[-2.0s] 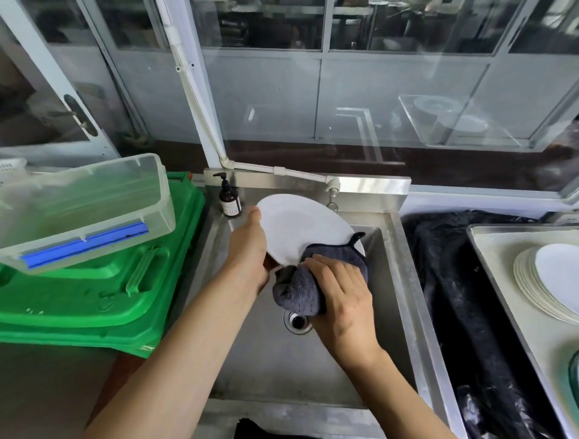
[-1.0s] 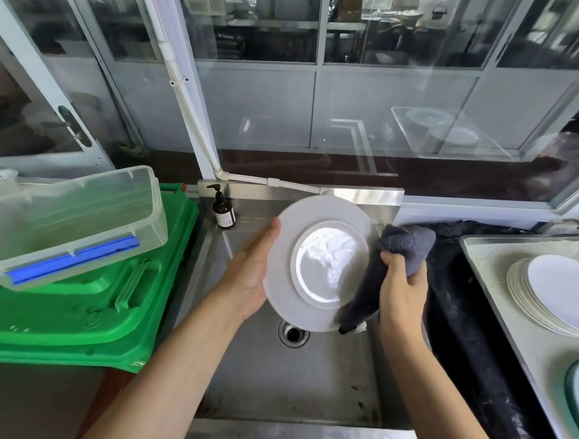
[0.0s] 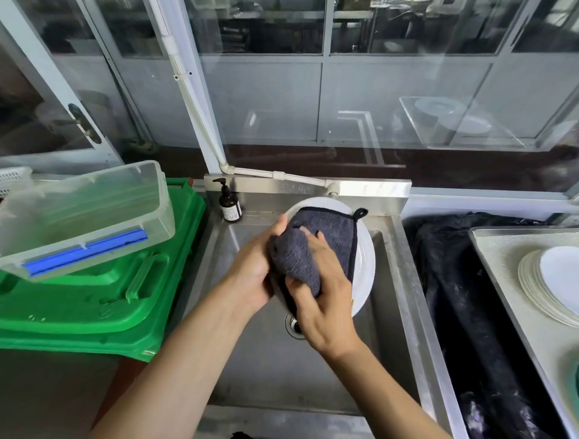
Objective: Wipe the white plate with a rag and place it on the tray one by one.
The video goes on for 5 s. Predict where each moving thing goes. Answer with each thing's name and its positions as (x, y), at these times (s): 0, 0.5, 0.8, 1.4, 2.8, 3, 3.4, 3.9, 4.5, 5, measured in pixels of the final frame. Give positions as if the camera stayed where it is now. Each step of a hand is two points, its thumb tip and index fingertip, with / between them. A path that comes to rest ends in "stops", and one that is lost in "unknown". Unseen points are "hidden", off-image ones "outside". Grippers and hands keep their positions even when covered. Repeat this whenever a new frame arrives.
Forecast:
white plate: (324, 259) (317, 248) (314, 264) (305, 262) (300, 242) (308, 241) (320, 246) (346, 283) (362, 299) (349, 296)
dark gray rag: (315, 249) (331, 287) (376, 257) (312, 285) (350, 252) (327, 269) (343, 295) (423, 310) (444, 360) (444, 360)
left hand: (288, 221)/(313, 235) (268, 214)/(286, 223) (277, 218)/(292, 222) (275, 219)/(281, 223) (256, 206)/(265, 208) (261, 205)/(272, 210) (276, 217)/(297, 223) (310, 251)/(322, 253) (325, 263)/(336, 267) (296, 281)/(311, 291)
right hand: (295, 271)/(292, 238) (315, 322)/(316, 280) (374, 256)/(367, 245) (297, 311)/(302, 263) (349, 250)/(343, 245) (310, 278)/(327, 241) (327, 313)/(330, 277) (421, 323)/(427, 316) (404, 334)/(418, 303) (399, 301)/(397, 306)

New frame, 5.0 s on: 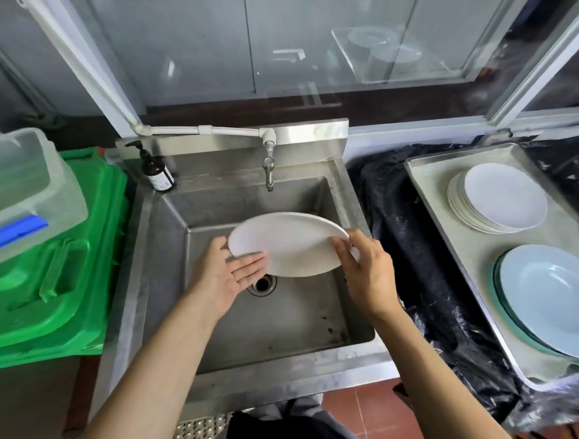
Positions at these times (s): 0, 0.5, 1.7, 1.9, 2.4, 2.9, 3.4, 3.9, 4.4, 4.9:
white plate: (289, 244) (299, 261) (464, 226) (489, 213) (503, 194) stops
left hand: (233, 240)/(251, 248) (240, 251)/(246, 261) (436, 201)/(441, 199) (465, 191)/(474, 190) (488, 177)/(483, 183) (495, 181)/(477, 191) (479, 190)/(477, 185) (433, 207)/(438, 201) (329, 236)/(341, 230) (258, 274)/(266, 269)
right hand: (338, 240)/(337, 245) (346, 241)/(354, 243) (540, 219)/(526, 212) (558, 208)/(547, 201) (561, 192)/(560, 198) (555, 196)/(544, 199) (541, 195)/(535, 186) (479, 204)/(472, 194) (382, 233)/(374, 224) (314, 281)/(308, 272)

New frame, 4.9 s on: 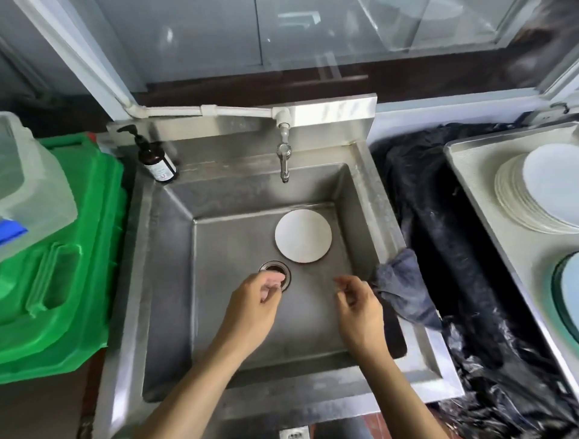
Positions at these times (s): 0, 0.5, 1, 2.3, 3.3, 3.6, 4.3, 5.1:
white plate: (303, 235) (303, 235) (303, 235) (282, 274) (283, 270) (292, 264) (310, 272) (319, 262)
dark gray rag: (406, 288) (406, 288) (406, 288) (406, 288) (406, 288) (406, 288) (406, 271) (307, 209)
left hand: (276, 287)/(285, 279) (277, 274)/(284, 268) (282, 249)/(279, 240) (260, 295)/(260, 288) (245, 266)/(256, 265) (249, 258)/(262, 256) (257, 247)/(268, 254) (255, 229)/(274, 226)
right hand: (341, 293)/(333, 282) (328, 269)/(324, 264) (329, 246)/(333, 237) (311, 265)/(311, 263) (313, 298)/(324, 287) (348, 285)/(348, 281) (399, 284)/(408, 264) (284, 253)/(286, 201)

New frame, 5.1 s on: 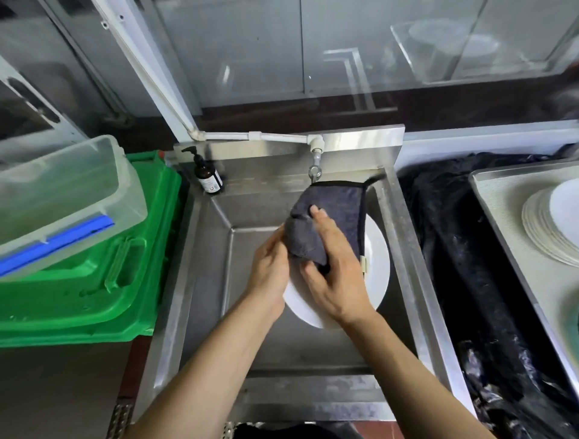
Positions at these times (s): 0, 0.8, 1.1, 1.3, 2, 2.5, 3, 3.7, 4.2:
white plate: (335, 267) (305, 250) (293, 235) (289, 233) (292, 239) (297, 245) (297, 258) (286, 248) (273, 232)
dark gray rag: (327, 222) (294, 216) (280, 242) (294, 259) (282, 254) (281, 248) (280, 229) (270, 250) (296, 269)
left hand: (284, 236)/(299, 234) (258, 222)/(278, 218) (243, 207)/(261, 213) (234, 204)/(249, 210) (241, 205)/(257, 209) (248, 210)/(263, 216) (243, 215)/(259, 221) (230, 210)/(245, 222) (207, 210)/(224, 219)
right hand: (305, 255)/(310, 214) (270, 246)/(277, 202) (265, 286)/(264, 237) (288, 299)/(283, 253) (271, 295)/(265, 247) (267, 294)/(260, 245) (261, 268)/(258, 224) (247, 289)/(252, 241) (289, 288)/(280, 269)

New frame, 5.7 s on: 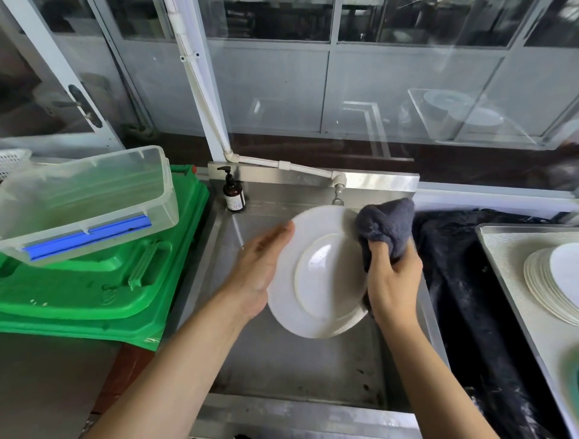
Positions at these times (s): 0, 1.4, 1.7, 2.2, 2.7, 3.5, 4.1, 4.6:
white plate: (323, 272) (304, 241) (316, 263) (305, 252) (303, 256) (322, 268) (322, 244) (313, 251)
dark gray rag: (385, 228) (342, 274) (368, 227) (304, 262) (322, 244) (320, 222) (321, 260) (351, 288)
left hand: (296, 227)/(303, 225) (265, 205)/(274, 207) (285, 220)/(287, 221) (272, 214)/(276, 218) (272, 218)/(278, 221) (284, 227)/(291, 225) (278, 214)/(285, 218) (274, 222)/(280, 226)
right hand: (373, 240)/(370, 240) (334, 295)/(336, 270) (359, 238)/(355, 240) (290, 295)/(290, 249) (315, 269)/(318, 234) (311, 240)/(309, 210) (298, 288)/(305, 244) (343, 311)/(349, 278)

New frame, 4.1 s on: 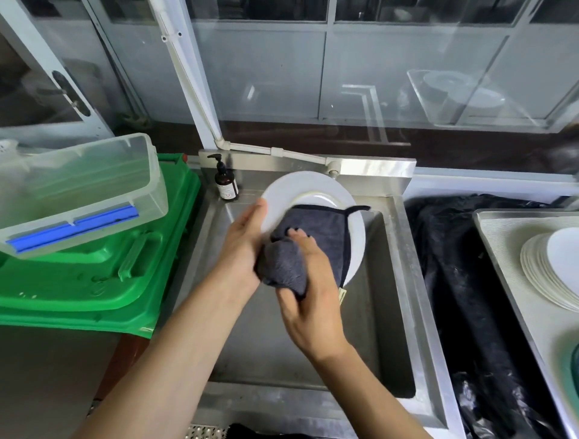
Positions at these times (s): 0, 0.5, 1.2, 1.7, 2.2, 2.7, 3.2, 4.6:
white plate: (310, 232) (302, 240) (338, 297) (353, 297) (352, 288) (346, 300) (397, 305) outside
dark gray rag: (305, 249) (339, 276) (434, 333) (456, 352) stops
left hand: (264, 202)/(272, 206) (260, 210)/(267, 214) (312, 259)/(313, 258) (317, 266)/(319, 267) (295, 273)/(308, 288) (298, 279)/(304, 282) (346, 278)/(351, 279) (566, 254)/outside
right hand: (284, 278)/(291, 233) (332, 300)/(339, 266) (403, 337)/(423, 320) (395, 318)/(403, 290) (403, 293)/(401, 300) (407, 285)/(404, 292) (470, 318)/(455, 307) outside

